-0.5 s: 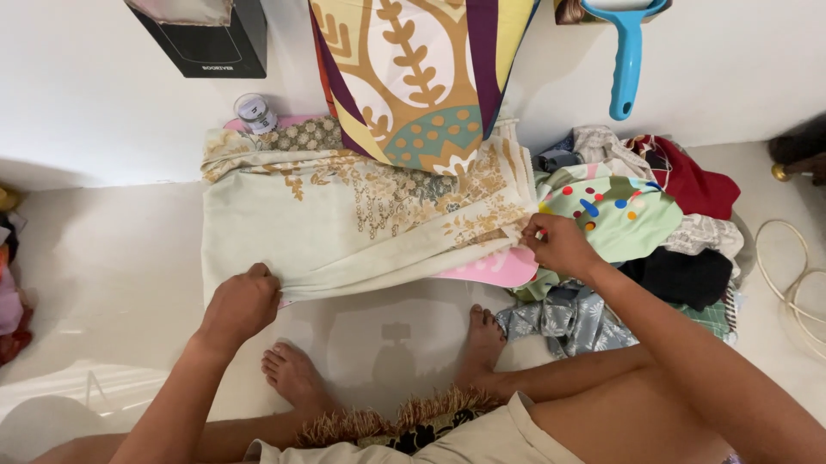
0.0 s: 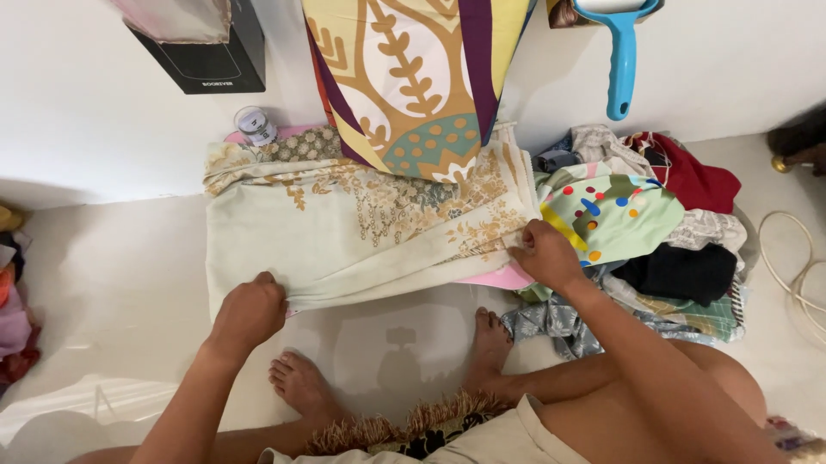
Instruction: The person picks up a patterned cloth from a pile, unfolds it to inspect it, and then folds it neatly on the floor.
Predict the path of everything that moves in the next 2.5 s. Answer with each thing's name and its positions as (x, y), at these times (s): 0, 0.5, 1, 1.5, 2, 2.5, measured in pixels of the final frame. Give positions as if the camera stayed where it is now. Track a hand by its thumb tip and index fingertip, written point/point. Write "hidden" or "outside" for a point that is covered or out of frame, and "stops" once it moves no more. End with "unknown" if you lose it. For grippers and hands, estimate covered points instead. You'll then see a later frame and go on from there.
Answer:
right hand: (513, 253)/(529, 246) (528, 245)/(529, 241) (507, 253)/(521, 246) (521, 251)/(527, 251) (522, 251)/(525, 249) (541, 230)/(544, 229)

